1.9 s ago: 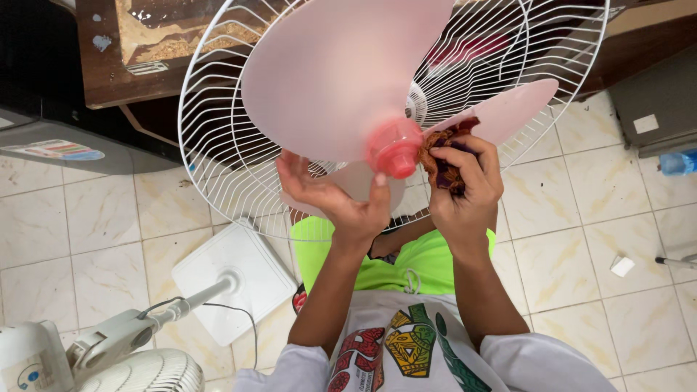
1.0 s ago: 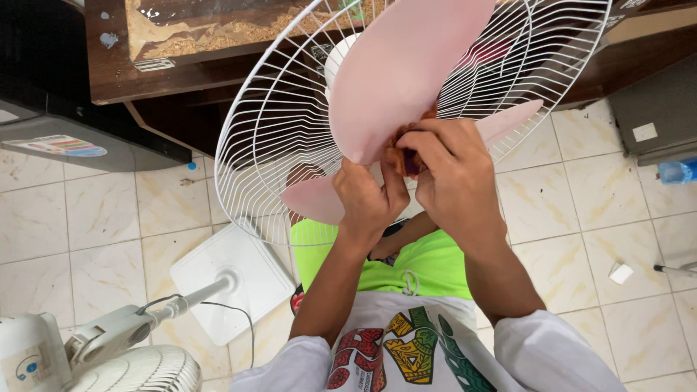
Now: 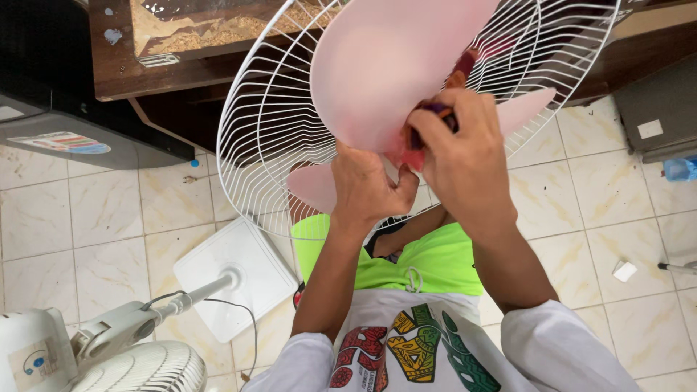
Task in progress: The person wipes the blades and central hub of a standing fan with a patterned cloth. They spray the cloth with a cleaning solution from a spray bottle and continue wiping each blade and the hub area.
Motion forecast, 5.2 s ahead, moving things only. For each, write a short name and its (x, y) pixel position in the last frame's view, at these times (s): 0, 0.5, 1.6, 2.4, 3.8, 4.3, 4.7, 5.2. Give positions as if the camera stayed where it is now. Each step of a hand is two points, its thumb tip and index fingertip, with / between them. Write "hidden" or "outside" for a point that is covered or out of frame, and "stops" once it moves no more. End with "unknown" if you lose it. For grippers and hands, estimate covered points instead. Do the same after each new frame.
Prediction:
patterned cloth: (432, 118) (412, 137) (440, 99) (437, 111) (448, 124) (454, 150) (439, 149) (426, 144)
standing fan with pink blades: (399, 136) (395, 134) (401, 135) (402, 134) (408, 138) (413, 133) (411, 131) (406, 132)
left hand: (405, 167)/(403, 138) (408, 167)/(402, 129) (408, 167)/(397, 117) (408, 171)/(393, 119) (407, 169)/(385, 113) (401, 162)/(347, 96) (401, 162)/(349, 95) (395, 158)/(346, 102)
right hand: (420, 142)/(415, 115) (413, 162)/(397, 143) (426, 146)/(406, 134) (428, 150)/(406, 123) (442, 138)/(429, 115) (448, 161)/(440, 139) (436, 163)/(425, 145) (432, 158)/(424, 141)

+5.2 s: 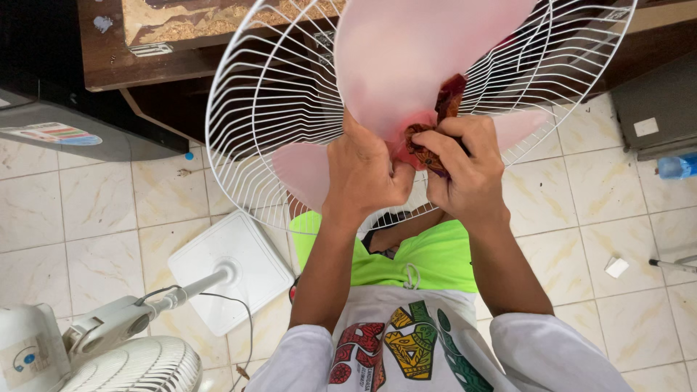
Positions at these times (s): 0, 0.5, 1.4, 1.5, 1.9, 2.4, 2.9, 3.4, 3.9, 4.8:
patterned cloth: (430, 142) (449, 150) (440, 171) (440, 171) (419, 142) (435, 137) (415, 145) (421, 138) (417, 130) (410, 141)
left hand: (398, 155)/(350, 96) (395, 154)/(346, 100) (395, 154)/(348, 106) (397, 154)/(353, 112) (395, 155)/(354, 109) (388, 203)/(369, 178) (419, 157)/(387, 100) (419, 156)/(387, 107) (414, 155)/(381, 121) (427, 147)/(393, 124)
right hand: (436, 156)/(429, 139) (439, 155)/(450, 142) (417, 160)/(436, 141) (417, 161)/(437, 142) (427, 145)/(432, 134) (432, 136)/(447, 125) (421, 149)/(420, 137) (426, 145)/(421, 129) (421, 135)/(426, 124) (429, 141)/(418, 127)

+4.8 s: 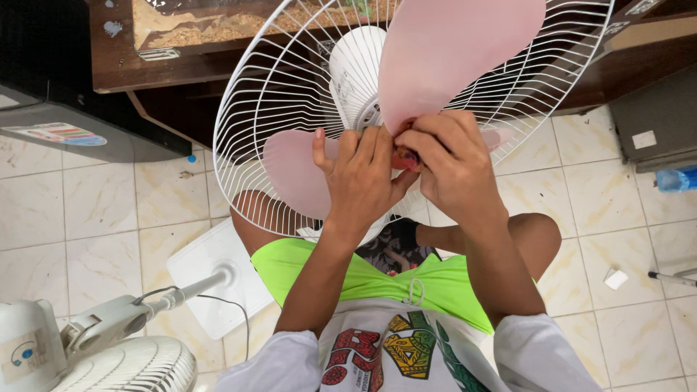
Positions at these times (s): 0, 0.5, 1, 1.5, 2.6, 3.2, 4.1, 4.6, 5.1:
patterned cloth: (406, 147) (439, 116) (413, 136) (421, 65) (459, 32) (435, 123) (433, 151) (482, 32) outside
left hand: (423, 154)/(390, 131) (425, 159)/(391, 139) (420, 159)/(390, 140) (415, 169)/(381, 144) (330, 102)/(354, 82) (333, 128)/(327, 122) (441, 168)/(420, 144) (476, 60)/outside outside
right hand: (425, 148)/(413, 134) (435, 132)/(424, 119) (426, 149)/(416, 132) (419, 87)/(425, 54) (459, 54)/(462, 28) (445, 134)/(465, 105) (439, 167)/(458, 153) (485, 77)/(505, 50) outside

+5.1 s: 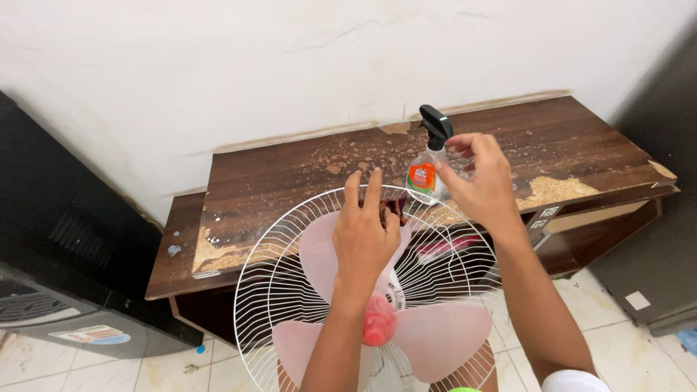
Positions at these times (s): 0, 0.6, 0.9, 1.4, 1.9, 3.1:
patterned cloth: (390, 211) (395, 209) (393, 214) (386, 236) (381, 262) (373, 346)
spray bottle with black trigger: (429, 163) (423, 167) (427, 172) (531, 280) outside (424, 382)
left hand: (387, 209)/(377, 169) (392, 208)/(385, 171) (392, 210)/(385, 174) (383, 237)/(369, 195) (385, 277)/(348, 239) (363, 344)/(371, 317)
right hand: (440, 164)/(452, 143) (415, 147)/(451, 120) (416, 142)/(428, 121) (511, 261)/(523, 214) (466, 373)/(448, 314) (419, 380)/(425, 335)

